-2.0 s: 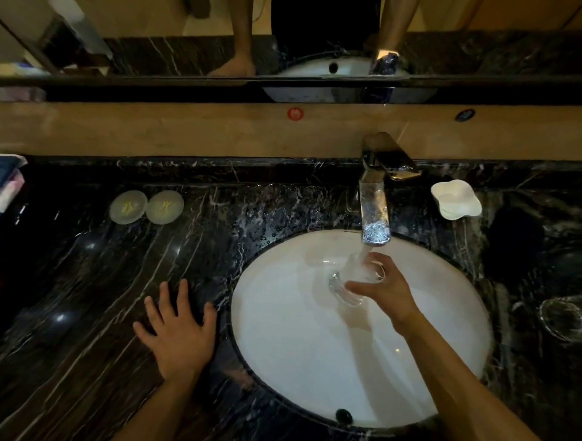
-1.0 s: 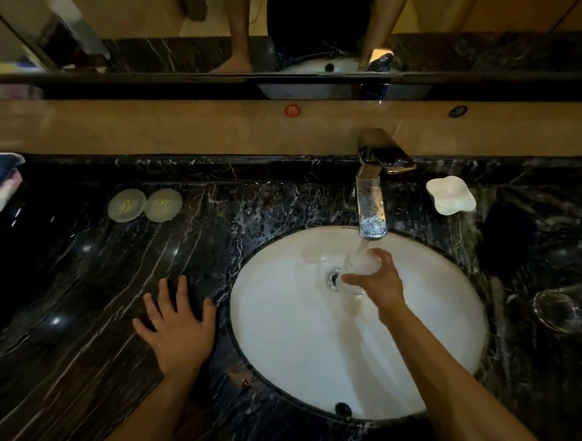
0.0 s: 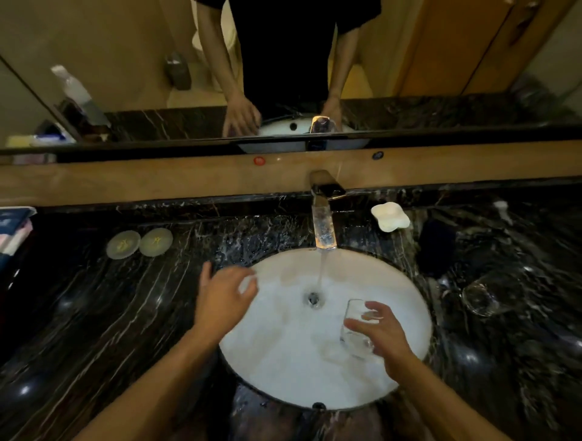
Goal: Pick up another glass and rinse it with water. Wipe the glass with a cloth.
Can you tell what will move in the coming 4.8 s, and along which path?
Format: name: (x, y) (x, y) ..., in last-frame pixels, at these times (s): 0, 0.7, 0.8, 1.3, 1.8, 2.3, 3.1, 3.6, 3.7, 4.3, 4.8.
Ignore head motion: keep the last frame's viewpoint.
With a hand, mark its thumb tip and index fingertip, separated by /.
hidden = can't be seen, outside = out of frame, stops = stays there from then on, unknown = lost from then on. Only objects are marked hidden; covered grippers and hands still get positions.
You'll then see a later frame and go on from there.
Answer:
clear drinking glass: (361, 325) (401, 321) (406, 319) (528, 337) outside (580, 330) hidden hidden hidden hidden hidden
clear drinking glass: (486, 295) (486, 295) (486, 295) (486, 295) (486, 295) (486, 295) (481, 292) (518, 280) (541, 283) outside outside
dark navy cloth: (436, 247) (436, 247) (436, 247) (436, 247) (436, 247) (436, 247) (443, 235) (456, 259) (481, 269) outside outside
left hand: (258, 274)/(258, 270) (342, 250)/(343, 202) (344, 251)/(343, 203) (441, 364)/(430, 326) (482, 380)/(451, 339) (461, 356)/(444, 339) (453, 249)/(435, 224) (467, 248)/(453, 250) (495, 261)/(481, 266) outside outside
right hand: (344, 323)/(364, 304) (383, 338)/(402, 296) (389, 338)/(406, 295) (505, 363)/(518, 314) (568, 360)/(576, 314) (563, 353)/(578, 294) (500, 311)/(494, 265) (535, 297)/(536, 251) (561, 308)/(566, 255) outside outside

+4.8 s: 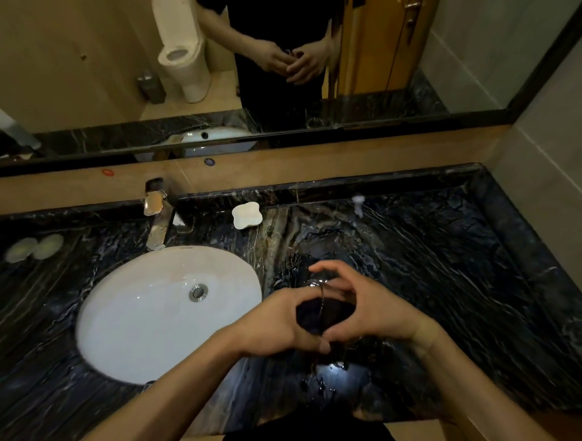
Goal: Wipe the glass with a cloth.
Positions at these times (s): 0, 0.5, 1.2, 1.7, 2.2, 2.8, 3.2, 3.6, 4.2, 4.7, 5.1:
clear drinking glass: (327, 307) (329, 280) (326, 275) (332, 283) (321, 267) (328, 290) (330, 281) (333, 295) (345, 298) (339, 282) (338, 283)
dark navy cloth: (318, 316) (319, 284) (318, 281) (327, 287) (310, 266) (319, 305) (324, 280) (327, 311) (337, 319) (335, 280) (330, 285)
left hand: (328, 346)/(347, 297) (337, 301)/(336, 273) (321, 293)/(337, 258) (333, 305)/(352, 263) (325, 278)/(326, 258) (311, 314)/(342, 286) (338, 306)/(341, 270) (322, 317)/(350, 288) (328, 321)/(365, 292) (350, 307)/(351, 270) (335, 302)/(347, 269)
right hand: (324, 337)/(309, 269) (350, 255)/(332, 258) (329, 237)/(306, 252) (328, 252)/(320, 265) (333, 240)/(321, 235) (327, 253)/(311, 269) (343, 252)/(331, 259) (332, 256)/(317, 275) (338, 268)/(331, 282) (354, 253)/(340, 261) (348, 258)/(338, 258)

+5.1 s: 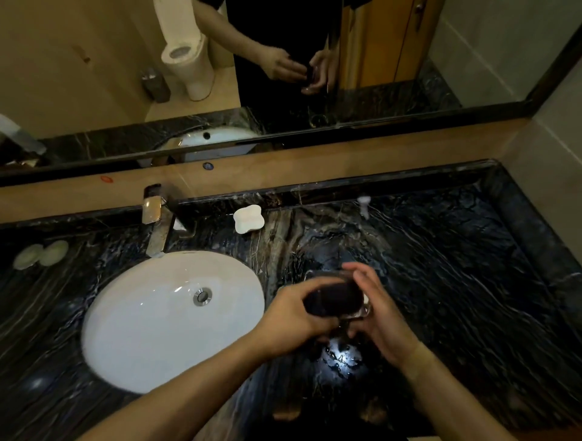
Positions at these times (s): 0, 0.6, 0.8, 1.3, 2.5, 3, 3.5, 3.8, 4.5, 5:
clear drinking glass: (340, 295) (339, 297) (333, 287) (324, 287) (347, 327) (343, 264) (326, 282) (330, 278) (332, 281) (338, 279)
dark navy cloth: (331, 299) (319, 320) (321, 291) (311, 289) (310, 332) (312, 274) (294, 264) (308, 259) (303, 242) (316, 267)
left hand: (337, 317)/(349, 282) (315, 318)/(346, 290) (337, 312)/(340, 275) (322, 305)/(328, 271) (298, 330)/(330, 329) (346, 293)/(314, 246) (294, 251)/(297, 232) (319, 258)/(318, 232) (306, 245)/(309, 224) (322, 280)/(327, 260)
right hand: (350, 270)/(340, 269) (340, 264)/(320, 280) (340, 273)/(334, 261) (330, 271)/(327, 254) (358, 362)/(322, 323) (329, 246)/(340, 235) (317, 267)/(307, 246) (321, 264)/(319, 250) (343, 246)/(301, 256) (345, 244)/(307, 253)

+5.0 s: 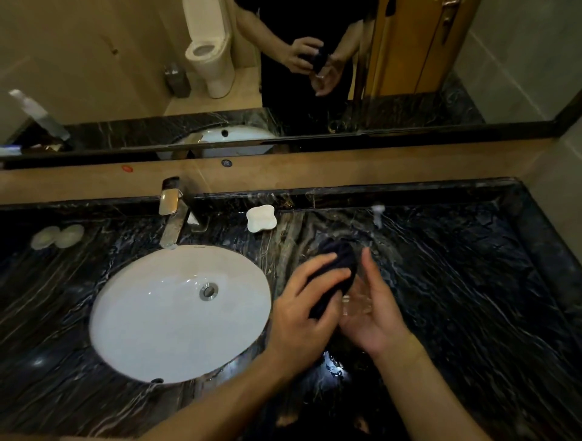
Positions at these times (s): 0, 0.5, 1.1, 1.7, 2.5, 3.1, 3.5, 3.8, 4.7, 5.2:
clear drinking glass: (351, 286) (324, 297) (340, 286) (346, 284) (353, 277) (344, 281) (346, 272) (339, 269) (332, 277) (274, 298)
dark navy cloth: (331, 271) (303, 247) (320, 273) (331, 289) (335, 287) (317, 257) (314, 258) (308, 251) (304, 301) (241, 284)
left hand: (336, 285)/(343, 265) (303, 255)/(312, 235) (317, 289)/(329, 269) (332, 307)/(344, 288) (339, 307)/(350, 284) (320, 274)/(329, 250) (316, 270)/(324, 243) (309, 264)/(316, 236) (303, 321)/(315, 297) (241, 270)/(250, 254)
right hand: (361, 251)/(322, 257) (337, 261)/(305, 263) (346, 251)/(306, 261) (357, 251)/(316, 266) (356, 250)/(329, 249) (352, 251)/(320, 255) (353, 247)/(315, 249) (342, 249)/(325, 245) (338, 249)/(318, 252) (255, 294)/(286, 260)

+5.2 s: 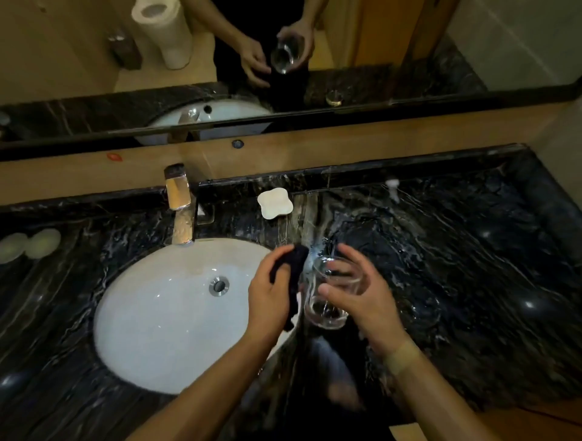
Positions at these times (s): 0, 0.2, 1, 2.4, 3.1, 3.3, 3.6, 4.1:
clear drinking glass: hidden (406, 309) (406, 309) (458, 330) (445, 309) (439, 329) (423, 285) (430, 309)
clear drinking glass: (332, 291) (347, 258) (373, 241) stops
dark navy cloth: (290, 280) (280, 302) (303, 320) (422, 328) (418, 315) (419, 349) (388, 283) (410, 333)
left hand: (285, 264)/(297, 246) (277, 295)/(290, 280) (305, 318)/(320, 304) (428, 327)/(443, 305) (440, 338)/(446, 286) (421, 352)/(451, 306) (406, 304)/(403, 273) (402, 338)/(438, 301)
right hand: (317, 290)/(337, 249) (327, 262)/(360, 226) (383, 259)/(415, 229) (422, 348)/(420, 291) (427, 293)/(407, 280) (402, 282)/(390, 311) (412, 280)/(401, 245) (401, 265)/(394, 300)

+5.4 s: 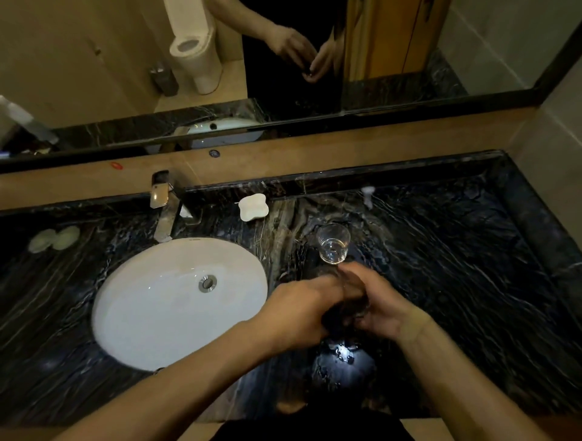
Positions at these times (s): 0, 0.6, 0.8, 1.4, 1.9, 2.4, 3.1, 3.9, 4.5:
clear drinking glass: (340, 298) (329, 294) (342, 312) (326, 285) (329, 269) (326, 272) (335, 278) (327, 282) (324, 279)
dark navy cloth: (341, 316) (332, 308) (331, 343) (322, 296) (314, 268) (317, 265) (328, 275) (316, 280) (309, 282)
left hand: (336, 322)/(364, 290) (337, 322)/(354, 285) (327, 327)/(351, 314) (335, 311)/(344, 274) (329, 291)/(334, 262) (331, 287)/(335, 258) (331, 298)/(342, 268) (330, 302)/(333, 275) (319, 308)/(330, 275)
right hand: (335, 267)/(327, 283) (343, 264)/(333, 268) (322, 273)/(330, 296) (325, 252)/(313, 273) (338, 249)/(333, 245) (342, 246)/(330, 249) (346, 250)/(333, 253) (336, 256)/(327, 263) (323, 259)/(318, 259)

